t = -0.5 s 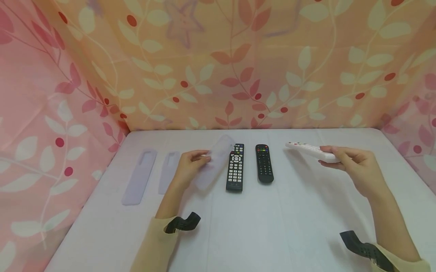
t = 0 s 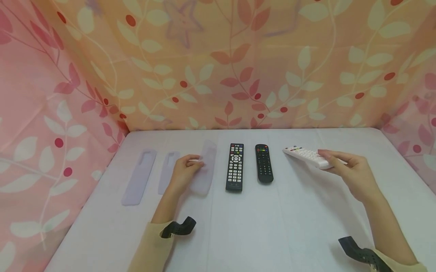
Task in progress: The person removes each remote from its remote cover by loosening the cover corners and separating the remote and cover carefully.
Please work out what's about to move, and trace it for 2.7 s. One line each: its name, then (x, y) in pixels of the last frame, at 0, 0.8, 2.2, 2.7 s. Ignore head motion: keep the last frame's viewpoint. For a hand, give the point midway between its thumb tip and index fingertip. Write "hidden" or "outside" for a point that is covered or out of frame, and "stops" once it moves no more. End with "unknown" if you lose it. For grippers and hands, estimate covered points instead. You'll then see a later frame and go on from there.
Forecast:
white remote control: (307, 157) (306, 162) (298, 164) (296, 165)
left hand: (201, 162) (196, 166) (189, 169) (188, 170)
right hand: (321, 156) (317, 163) (310, 174) (306, 176)

